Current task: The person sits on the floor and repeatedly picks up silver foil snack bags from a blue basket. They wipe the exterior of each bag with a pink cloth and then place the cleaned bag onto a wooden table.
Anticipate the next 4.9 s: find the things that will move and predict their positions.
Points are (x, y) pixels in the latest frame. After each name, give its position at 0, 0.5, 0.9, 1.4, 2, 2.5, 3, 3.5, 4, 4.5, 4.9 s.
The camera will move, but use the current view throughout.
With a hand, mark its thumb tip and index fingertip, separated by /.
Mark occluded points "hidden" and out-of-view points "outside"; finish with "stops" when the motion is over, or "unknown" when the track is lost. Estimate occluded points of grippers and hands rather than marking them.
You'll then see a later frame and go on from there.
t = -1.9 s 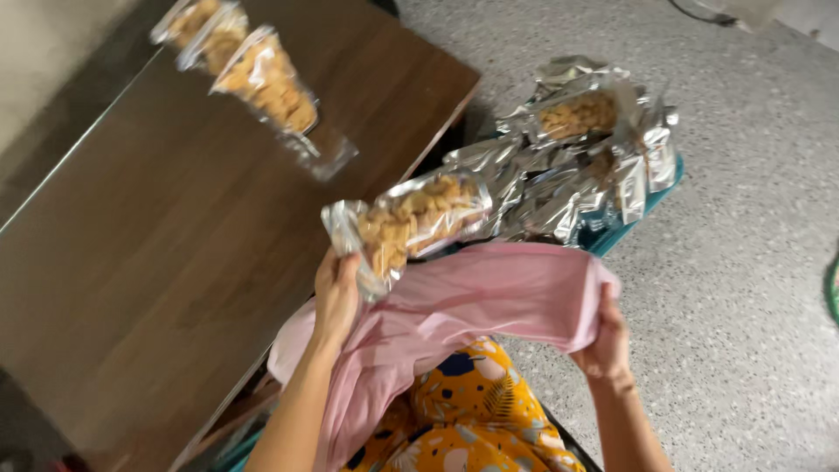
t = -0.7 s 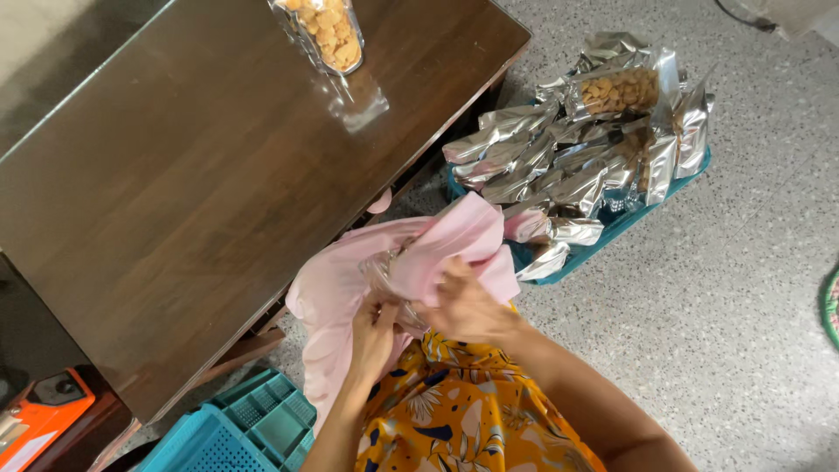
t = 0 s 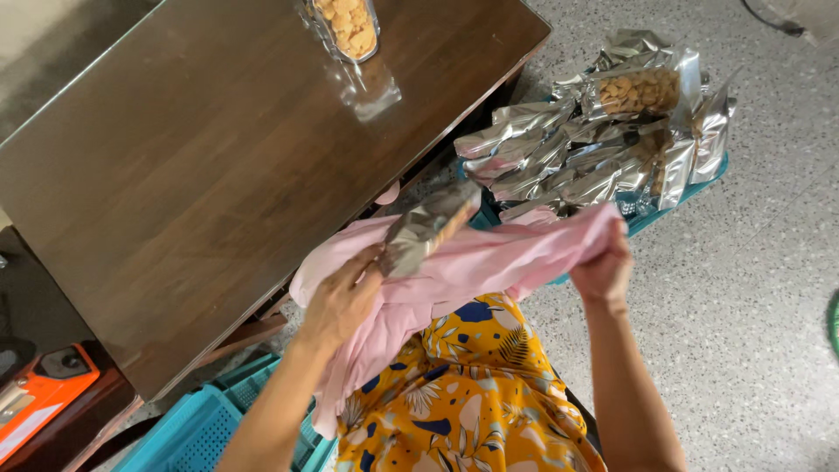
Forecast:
pink cloth: (439, 278) (386, 273) (368, 270) (388, 262) (448, 274) (399, 312) (359, 276) (353, 283) (356, 277) (347, 280) (349, 280)
clear-front foil snack bag: (430, 229) (419, 260) (410, 268) (401, 288) (395, 277) (424, 260) stops
left hand: (376, 274)/(373, 267) (370, 323)/(383, 317) (373, 313)/(384, 308) (387, 315)/(393, 315) (400, 257)/(404, 237) (448, 197)/(443, 178) (430, 201)/(434, 193) (430, 199)/(429, 196) (453, 206)/(434, 194) (447, 219)/(439, 190) (435, 202)/(438, 197)
right hand: (616, 222)/(592, 210) (390, 294)/(405, 283) (460, 201)/(456, 207) (395, 294)/(404, 283) (548, 196)/(518, 192) (488, 257)/(491, 255) (448, 201)/(469, 210) (509, 272)/(521, 285) (552, 221)/(546, 210) (458, 226)/(472, 213) (455, 211)/(454, 209)

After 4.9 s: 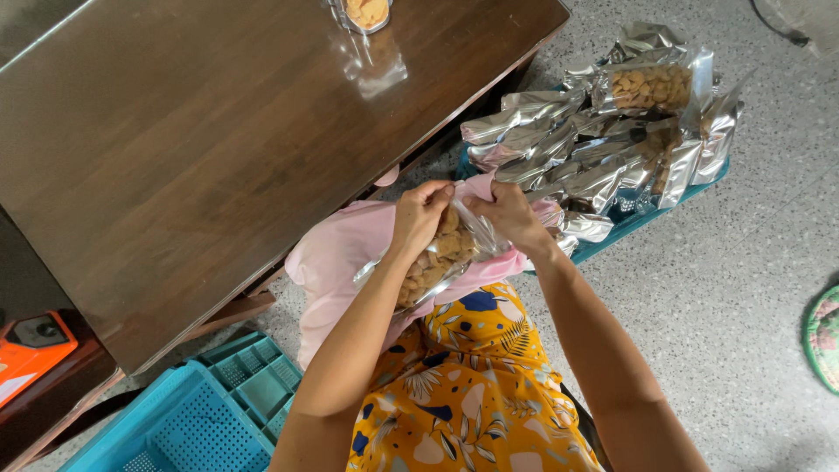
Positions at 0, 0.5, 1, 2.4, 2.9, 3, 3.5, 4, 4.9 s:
pink cloth: (354, 262) (355, 262) (432, 285) (414, 242) (443, 230) (447, 235) (432, 203) (456, 234) (404, 266)
clear-front foil snack bag: (437, 252) (435, 250) (409, 264) outside outside outside outside outside hidden
clear-front foil snack bag: (652, 88) (652, 88) (652, 88) (652, 88) (652, 88) (652, 88) (647, 89) (579, 84) (474, 219)
left hand: (450, 189)/(452, 184) (453, 189)/(454, 186) (449, 218)/(448, 209) outside (534, 97)/(534, 93) (558, 104)/(552, 102) (595, 108)/(577, 117) (497, 153)/(492, 169) (421, 182)/(421, 190)
right hand: (468, 200)/(467, 197) (496, 248)/(507, 247) (498, 252)/(504, 254) (513, 192)/(506, 207) (455, 224)/(463, 207) (453, 230)/(462, 218) (468, 228)/(470, 211) (562, 191)/(536, 177) (565, 181)/(547, 181)

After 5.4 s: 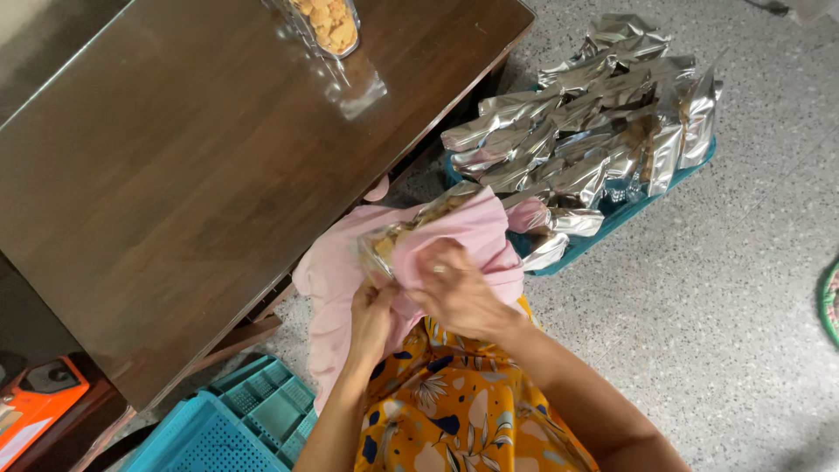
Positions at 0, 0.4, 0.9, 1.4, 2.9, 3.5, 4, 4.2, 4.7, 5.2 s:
pink cloth: (393, 275) (356, 274) (458, 265) (381, 259) (408, 302) (389, 257) (407, 290) (419, 301) (398, 306) (366, 280)
clear-front foil snack bag: (417, 236) (408, 254) (437, 257) (411, 285) (413, 243) (418, 304) (415, 242) (428, 260) (435, 248) (437, 243)
left hand: (394, 286)/(398, 280) (395, 290)/(393, 285) (391, 284)/(390, 283) (383, 313)/(379, 312) (371, 279)/(377, 275) (398, 312)/(392, 317) (387, 226)/(394, 219) (457, 220)/(464, 220) (453, 192)/(454, 189) (449, 185)/(448, 182)
right hand: (414, 298)/(421, 282) (439, 202)/(438, 195) (612, 229)/(578, 225) (398, 247)/(396, 243) (485, 192)/(471, 186) (408, 274)/(408, 262) (535, 229)/(503, 220) (568, 223)/(549, 222) (499, 239)/(498, 234) (478, 216)/(481, 218)

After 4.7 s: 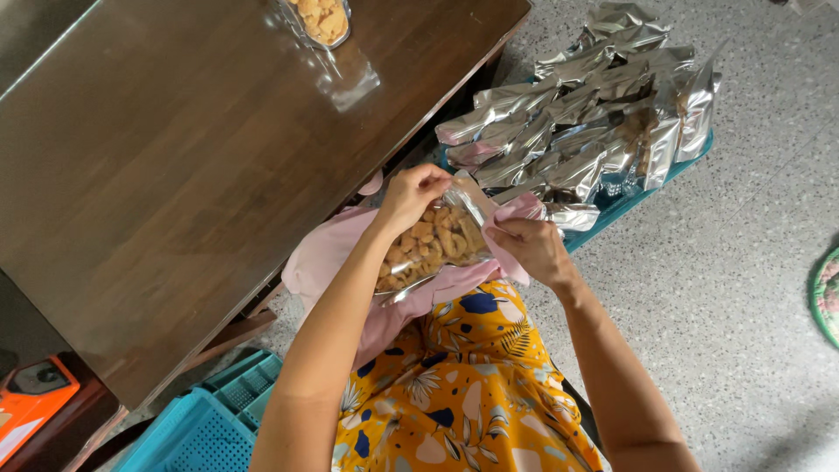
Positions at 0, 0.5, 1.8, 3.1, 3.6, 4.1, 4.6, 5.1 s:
pink cloth: (393, 302) (361, 274) (356, 281) (369, 281) (417, 288) (396, 262) (431, 243) (411, 253)
clear-front foil snack bag: (430, 243) (433, 237) (427, 241) (433, 248) (413, 251) (322, 2) (341, 3) (341, 3)
clear-front foil snack bag: (658, 144) (658, 144) (658, 144) (658, 144) (658, 144) (658, 144) (658, 144) (670, 113)
left hand: (449, 185)/(450, 182) (445, 178)/(444, 175) (466, 199)/(453, 179) (462, 188)/(459, 188) (447, 198)/(442, 191) outside/(281, 3) (456, 98)/(457, 78) (513, 188)/(507, 186)
right hand: (495, 234)/(494, 228) (474, 210)/(477, 212) (475, 205)/(481, 193) (499, 251)/(501, 250) (520, 226)/(519, 228) (516, 205)/(504, 210) (527, 175)/(531, 159) (637, 120)/(674, 98)

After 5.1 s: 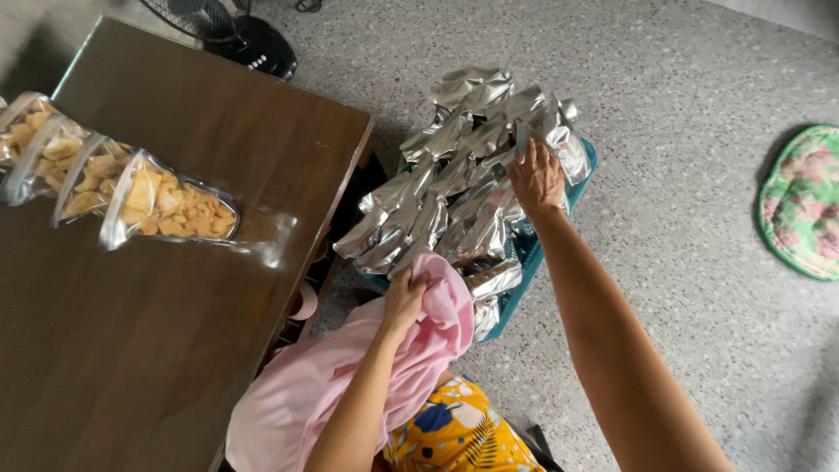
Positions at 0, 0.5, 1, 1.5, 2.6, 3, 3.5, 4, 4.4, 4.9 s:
pink cloth: (354, 374) (362, 382) (362, 382) (357, 393) (358, 410) (323, 389) (366, 383) (320, 383) (339, 420) (316, 427)
clear-front foil snack bag: (535, 151) (504, 200) (328, 322) (320, 344) (358, 347) (331, 382) (340, 330) (353, 426) (329, 406) (361, 379)
left hand: (425, 273)/(421, 270) (438, 251)/(406, 200) (264, 351)/(276, 345) (249, 382)/(267, 377) (310, 378)/(314, 366) (313, 394)/(321, 384) (293, 403)/(292, 400) (350, 454)/(354, 446) (309, 420)/(299, 429) (386, 316)/(395, 301)
right hand: (511, 166)/(532, 138) (509, 180)/(504, 178) (474, 280)/(448, 266) (434, 266)/(438, 267) (488, 322)/(469, 301) (328, 370)/(316, 347) (506, 272)/(473, 260) (331, 393)/(338, 384) (429, 275)/(421, 280) (423, 349)/(421, 343)

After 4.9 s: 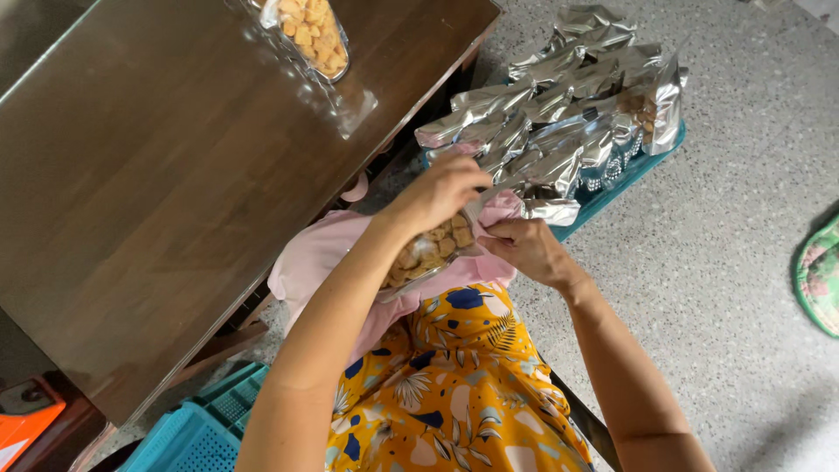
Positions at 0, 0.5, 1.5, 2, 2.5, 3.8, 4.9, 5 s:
pink cloth: (367, 282) (350, 276) (395, 282) (347, 276) (350, 276) (384, 277) (430, 248) (430, 248)
clear-front foil snack bag: (430, 246) (423, 241) (413, 238) (416, 243) (412, 242) (334, 56) (337, 50) (337, 50)
left hand: (475, 196)/(488, 185) (431, 186)/(433, 177) (452, 189)/(424, 174) (438, 187)/(436, 176) (436, 178)/(434, 175) (297, 47)/(294, 26) (550, 143)/(551, 99) (570, 141)/(577, 77)
right hand: (489, 244)/(487, 240) (446, 186)/(447, 181) (531, 199)/(518, 191) (454, 196)/(452, 183) (468, 225)/(473, 230) (463, 206)/(463, 193) (677, 98)/(675, 104) (661, 115)/(656, 117)

